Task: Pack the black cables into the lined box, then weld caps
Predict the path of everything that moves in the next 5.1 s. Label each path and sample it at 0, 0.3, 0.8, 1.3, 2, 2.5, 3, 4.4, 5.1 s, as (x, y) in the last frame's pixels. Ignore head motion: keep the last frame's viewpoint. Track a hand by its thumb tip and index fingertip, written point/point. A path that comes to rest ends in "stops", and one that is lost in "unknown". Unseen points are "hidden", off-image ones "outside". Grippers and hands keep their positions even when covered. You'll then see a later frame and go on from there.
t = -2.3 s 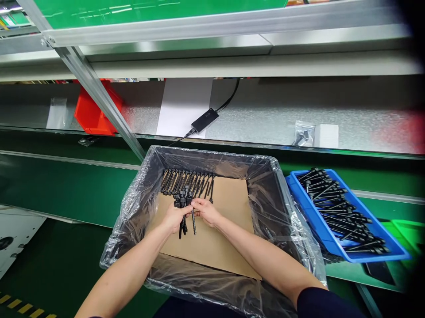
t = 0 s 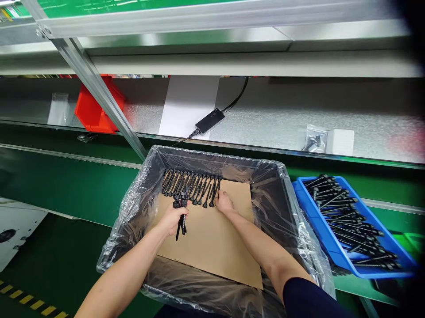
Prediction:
first bundle of black cables: (181, 210) (181, 213) (182, 216) (182, 212) (182, 216) (181, 215) (184, 216) stops
black cable: hidden hidden (211, 194) (225, 190) (221, 192) hidden hidden hidden hidden
black cable: hidden hidden hidden hidden (190, 213) (232, 193) (222, 193) hidden hidden
black cable: hidden hidden hidden hidden hidden hidden hidden (190, 217) (213, 200)
right hand: (217, 198)/(217, 193) (217, 196)/(217, 194) (209, 191)/(208, 196) (222, 189)/(224, 192) (192, 206)/(192, 211) (231, 198)/(227, 196) (227, 205)/(219, 199) (226, 189)/(226, 191) (210, 198)/(214, 203)

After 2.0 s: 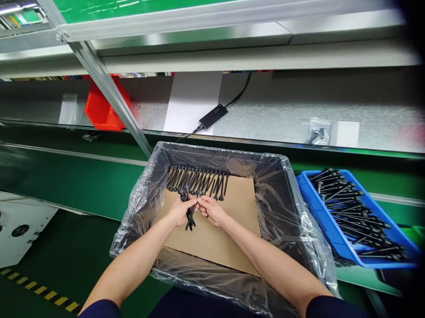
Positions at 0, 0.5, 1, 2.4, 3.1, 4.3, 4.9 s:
black cable: (196, 204) (236, 187) (226, 187) hidden hidden hidden hidden
black cable: hidden hidden hidden (196, 208) (218, 193) (228, 189) hidden
right hand: (197, 197)/(198, 202) (235, 192)/(231, 190) (232, 199)/(223, 193) (231, 183)/(230, 186) (215, 191)/(218, 196) (228, 190)/(226, 189) (226, 184)/(228, 190)

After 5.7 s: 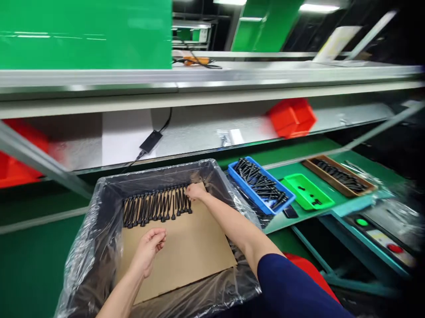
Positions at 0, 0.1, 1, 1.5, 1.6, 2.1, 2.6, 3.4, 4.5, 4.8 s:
second bundle of black cables: hidden hidden (277, 194) (279, 194) (280, 193) (284, 184) (300, 192) (179, 233) (140, 228) (139, 225)
left hand: (167, 232)/(165, 231) (169, 234)/(168, 233) (169, 230)/(161, 229) (168, 229)/(160, 230) (168, 229)/(161, 229) (180, 231)/(174, 232) (187, 237)/(182, 237) (185, 226)/(185, 219) (151, 218)/(147, 219) (150, 217)/(145, 216)
right hand: (184, 194)/(188, 197) (185, 191)/(191, 194) (265, 186)/(278, 195) unknown

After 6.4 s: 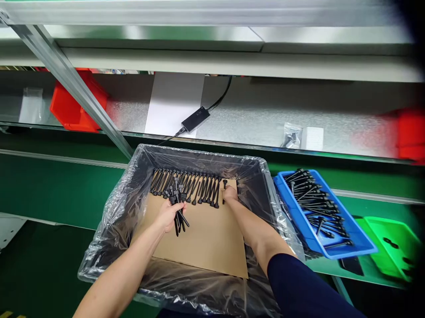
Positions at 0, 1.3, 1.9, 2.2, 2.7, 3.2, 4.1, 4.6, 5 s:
second bundle of black cables: (177, 205) (177, 207) (177, 204) (177, 204) (178, 204) (181, 210) (181, 213) (181, 212) (182, 218)
black cable: hidden (229, 183) (222, 195) (223, 194) (220, 192) (221, 195) hidden hidden hidden
black cable: hidden hidden hidden hidden hidden (188, 209) (227, 189) (225, 189) (222, 191)
left hand: (186, 204)/(183, 201) (188, 204)/(183, 203) (187, 203)/(183, 202) (186, 202)/(183, 203) (188, 203)/(183, 202) (191, 208)/(188, 207) (189, 208)/(188, 206) (191, 208)/(188, 206) (194, 213)/(194, 211)
right hand: (222, 188)/(223, 189) (225, 193)/(221, 191) (223, 201)/(220, 204) (225, 190)/(227, 189) (224, 185)/(225, 185) (185, 204)/(184, 208) (227, 186)/(227, 186) (228, 185)/(228, 184) (188, 203)/(189, 207)

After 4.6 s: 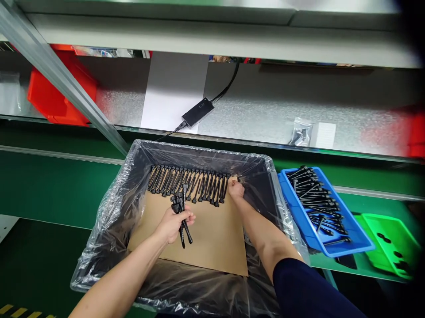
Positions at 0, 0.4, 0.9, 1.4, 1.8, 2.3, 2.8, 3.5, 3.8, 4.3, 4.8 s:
black cable: hidden (188, 206) (243, 184) (233, 191) (227, 190) (225, 201) hidden hidden hidden hidden hidden
black cable: hidden hidden hidden hidden hidden (189, 216) (235, 191) (232, 187) (232, 186) hidden hidden
black cable: hidden hidden hidden hidden hidden hidden hidden hidden hidden (192, 224) (231, 201)
left hand: (193, 211)/(189, 208) (196, 216)/(196, 213) (187, 207)/(184, 206) (186, 210)/(185, 207) (189, 209)/(188, 207) (193, 210)/(193, 211) (189, 206)/(186, 203) (192, 209)/(188, 207) stops
right hand: (229, 182)/(229, 181) (189, 206)/(190, 208) (231, 184)/(231, 181) (230, 203)/(227, 198) (230, 197)/(228, 192) (183, 222)/(188, 225) (231, 190)/(232, 189) (231, 187)/(231, 187) (233, 183)/(231, 183) (187, 219)/(188, 215) (232, 199)/(227, 199)

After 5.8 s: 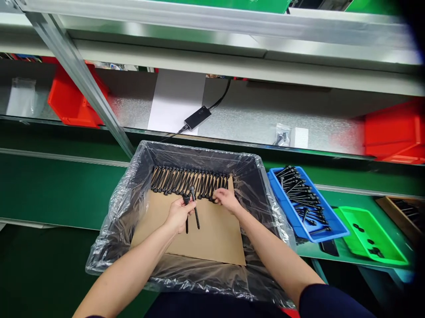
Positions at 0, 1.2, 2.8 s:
black cable: (195, 208) (229, 189) hidden
left hand: (198, 202)/(194, 200) (196, 199)/(192, 199) (201, 214)/(202, 211)
right hand: (215, 193)/(213, 195) (227, 185)/(227, 185) (230, 193)/(231, 194)

